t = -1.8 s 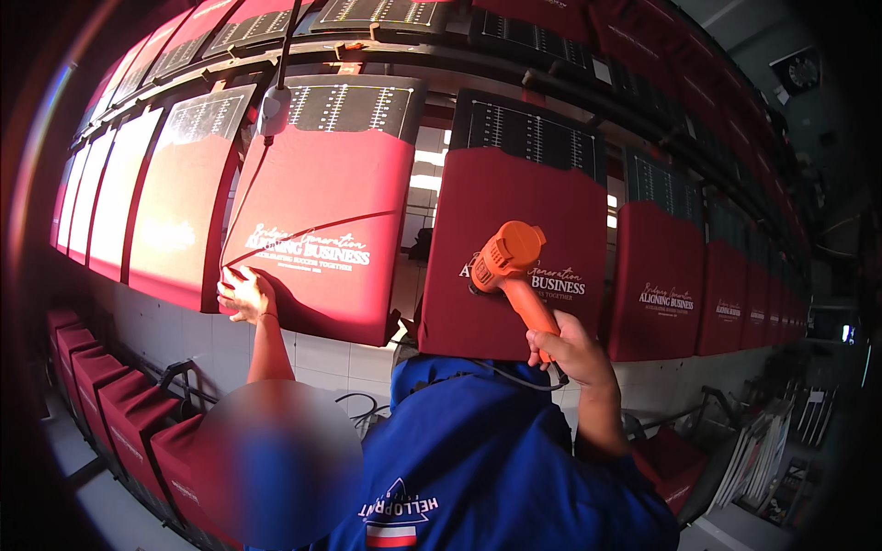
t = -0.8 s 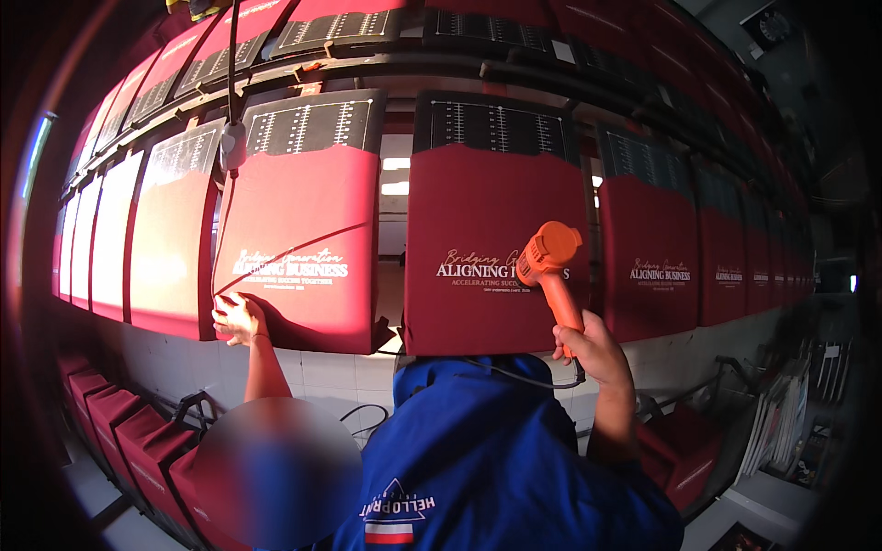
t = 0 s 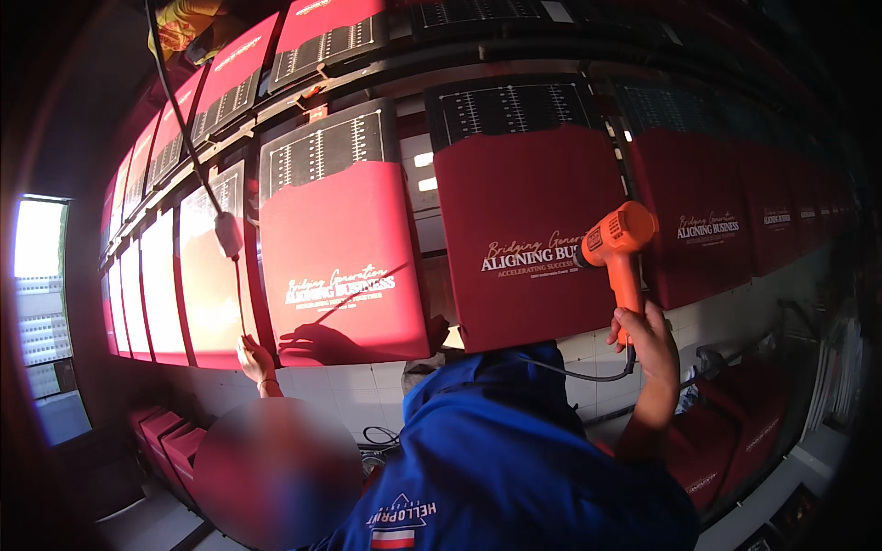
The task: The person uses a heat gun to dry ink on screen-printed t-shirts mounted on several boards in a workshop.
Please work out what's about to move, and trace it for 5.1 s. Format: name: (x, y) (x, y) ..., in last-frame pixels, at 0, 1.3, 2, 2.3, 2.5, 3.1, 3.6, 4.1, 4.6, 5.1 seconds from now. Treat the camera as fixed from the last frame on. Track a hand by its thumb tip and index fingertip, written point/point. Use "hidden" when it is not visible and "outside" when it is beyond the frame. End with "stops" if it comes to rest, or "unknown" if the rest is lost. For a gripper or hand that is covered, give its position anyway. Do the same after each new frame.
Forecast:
orange heat gun: (619, 251) (348, 270) (317, 275) (310, 274) (304, 277) (285, 287) (269, 287) (268, 280) (250, 287) (259, 305)
power cord with white socket: (229, 236) (159, 273) (167, 264) (156, 262) (168, 268) (168, 258) (154, 261) (154, 322) (187, 260) (182, 258)
left hand: (247, 336)/(245, 338) (194, 328)/(197, 332) (201, 334)/(200, 334) (201, 333)/(200, 333) (202, 333)/(201, 333) (203, 332)/(201, 334) (189, 336)/(194, 334) (194, 364)/(198, 368) (212, 354)/(212, 369) (214, 351)/(211, 367)
right hand: (619, 310)/(616, 310) (349, 324)/(359, 325) (320, 331)/(330, 328) (312, 331)/(323, 327) (311, 330)/(319, 327) (294, 339)/(303, 333) (280, 337)/(288, 333) (278, 329)/(289, 326) (261, 333)/(272, 329) (270, 353)/(282, 345)

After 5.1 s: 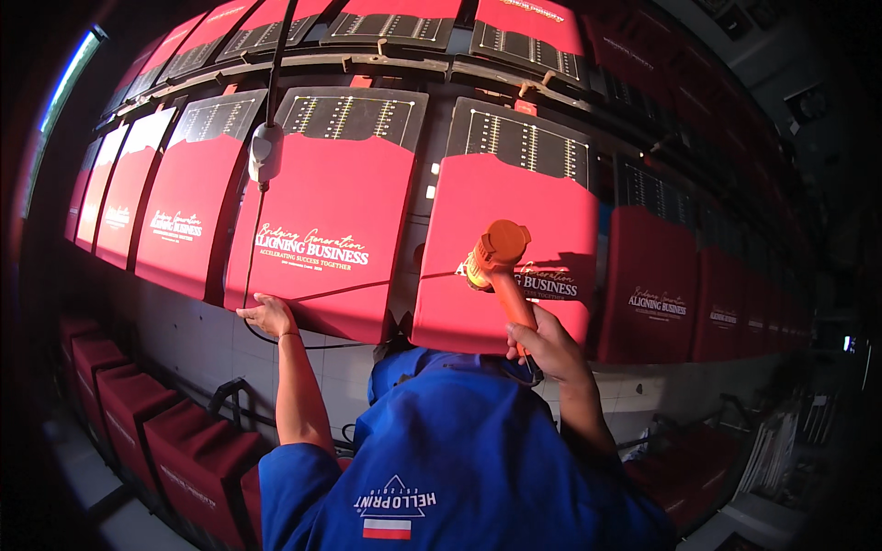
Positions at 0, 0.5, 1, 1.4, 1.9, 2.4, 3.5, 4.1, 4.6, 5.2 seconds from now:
orange heat gun: (500, 267) (520, 272) (545, 279) (567, 283) (597, 290) (571, 281) (344, 225) (323, 225) (300, 221) (272, 216)
power cord with white socket: (265, 153) (269, 147) (253, 141) (249, 154) (240, 147) (194, 182) (206, 149) (207, 157) (202, 129) (216, 135)
left hand: (257, 293)/(237, 312) (256, 292)/(238, 312) (255, 292)/(236, 312) (253, 293)/(235, 311) (252, 292)/(235, 310) (193, 297)/(196, 311) (156, 280)/(153, 294) (157, 274)/(153, 294) (158, 276)/(154, 294) (159, 268)/(158, 287)
right hand: (511, 326)/(508, 320) (530, 327)/(525, 319) (554, 332)/(549, 326) (570, 333)/(566, 331) (591, 341)/(588, 340) (552, 332)/(550, 327) (322, 280)/(328, 286) (308, 281)/(313, 286) (289, 279)/(296, 283) (263, 273)/(270, 276)

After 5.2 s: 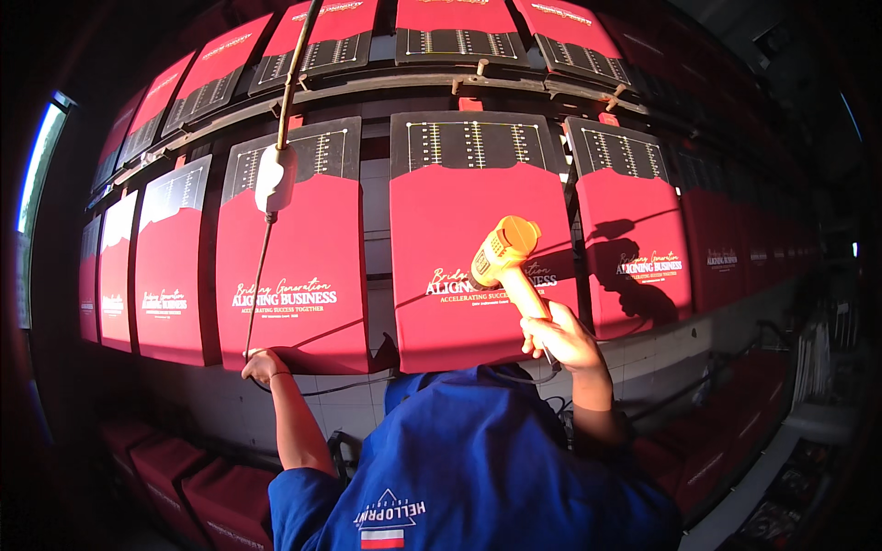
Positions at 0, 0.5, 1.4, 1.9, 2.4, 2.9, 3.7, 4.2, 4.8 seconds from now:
orange heat gun: (507, 262) (487, 260) (449, 265) (449, 286) (472, 284) (507, 283) (573, 285) (564, 285) (305, 279)
power cord with white socket: (276, 180) (326, 196) (353, 179) (335, 150) (354, 157) (335, 169) (258, 180) (203, 198) (50, 210)
left hand: (245, 352)/(249, 373) (249, 355)/(256, 368) (253, 358)/(256, 368) (253, 358)/(258, 367) (253, 357)/(257, 368) (252, 357)/(257, 367) (248, 354)/(254, 367) (214, 365)/(219, 370) (110, 344)/(116, 346)
right hand: (525, 321)/(525, 323) (503, 319)/(503, 323) (464, 327)/(468, 327) (472, 343)/(477, 340) (485, 347)/(490, 344) (508, 346)/(512, 346) (566, 339)/(566, 341) (553, 331)/(552, 334) (302, 337)/(307, 336)

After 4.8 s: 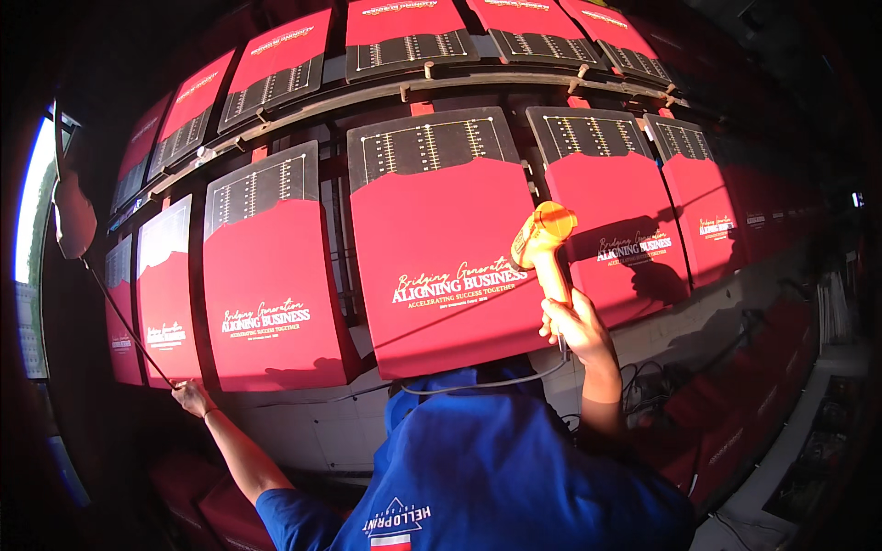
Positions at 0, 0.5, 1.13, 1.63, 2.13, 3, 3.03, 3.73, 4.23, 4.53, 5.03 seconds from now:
orange heat gun: (544, 247) (539, 249) (521, 250) (493, 252) (476, 245) (427, 261) (425, 261) (396, 268) (394, 260) (406, 283) (422, 282)
power cord with white socket: (73, 216) (148, 235) (147, 225) (176, 192) (187, 178) (235, 149) (238, 151) (238, 144) (246, 135) (242, 135) (231, 130)
left hand: (174, 379)/(179, 381) (210, 377)/(223, 389) (205, 368)/(209, 372) (221, 360)/(215, 370) stops
right hand: (548, 303)/(546, 304) (536, 303)/(537, 304) (529, 305)/(530, 305) (505, 312)/(505, 310) (482, 307)/(484, 306) (443, 323)/(447, 323) (443, 324)/(446, 324) (423, 324)/(429, 323) (414, 322)/(419, 319) (427, 346)/(435, 344) (443, 345)/(448, 339)

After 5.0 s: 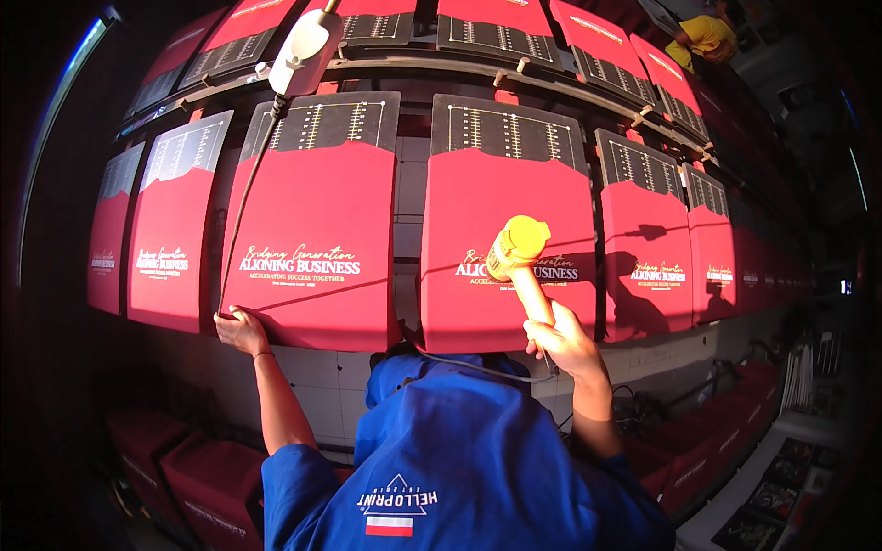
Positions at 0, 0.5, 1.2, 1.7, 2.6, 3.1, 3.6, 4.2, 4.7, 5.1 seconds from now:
orange heat gun: (518, 260) (544, 265) (586, 270) (608, 276) (356, 232) (341, 236) (339, 239) (304, 236) (279, 236) (256, 244)
power cord with white socket: (305, 54) (300, 67) (265, 79) (205, 108) (99, 361) (94, 135) (182, 133) (196, 48) (247, 81) (225, 48)
left hand: (231, 305)/(215, 313) (231, 305)/(215, 312) (229, 304)/(214, 312) (216, 311)/(213, 316) (77, 344)/(79, 354) (117, 314)/(126, 325) (140, 307)/(141, 319) (144, 303)/(144, 316) stops
right hand: (530, 323)/(530, 319) (550, 324)/(550, 321) (580, 325)/(579, 327) (596, 326)/(595, 327) (351, 302)/(356, 301) (326, 299)/(334, 299) (324, 300)/(331, 299) (299, 300)/(305, 295) (277, 297)/(283, 294) (261, 302)/(269, 301)

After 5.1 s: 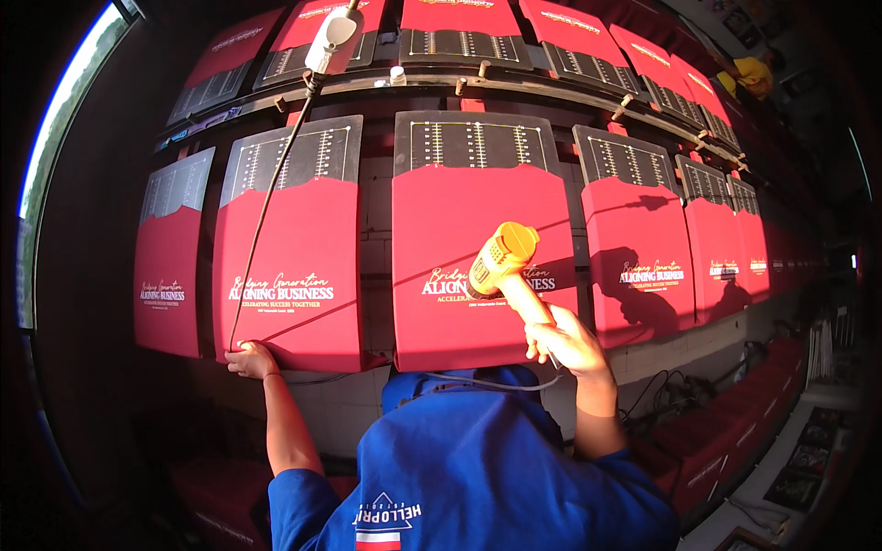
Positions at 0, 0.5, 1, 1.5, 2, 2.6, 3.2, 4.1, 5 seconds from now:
orange heat gun: (504, 267) (494, 258) (474, 254) (445, 257) (440, 274) (469, 279) (518, 284) (568, 284) (299, 269)
power cord with white socket: (333, 43) (441, 97) (409, 35) (488, 81) (422, 35) (462, 64) (413, 47) (302, 53) hidden
left hand: (239, 341)/(228, 352) (245, 342)/(228, 349) (246, 343)/(231, 349) (247, 344)/(231, 349) (246, 343)/(231, 349) (247, 342)/(230, 348) (246, 340)/(229, 349) (224, 347)/(220, 351) (123, 322)/(128, 329)
right hand: (529, 325)/(527, 323) (509, 319)/(509, 320) (487, 318)/(487, 320) (463, 323)/(464, 321) (464, 334)/(465, 331) (481, 345)/(484, 340) (520, 344)/(521, 337) (558, 338)/(557, 335) (294, 327)/(302, 328)

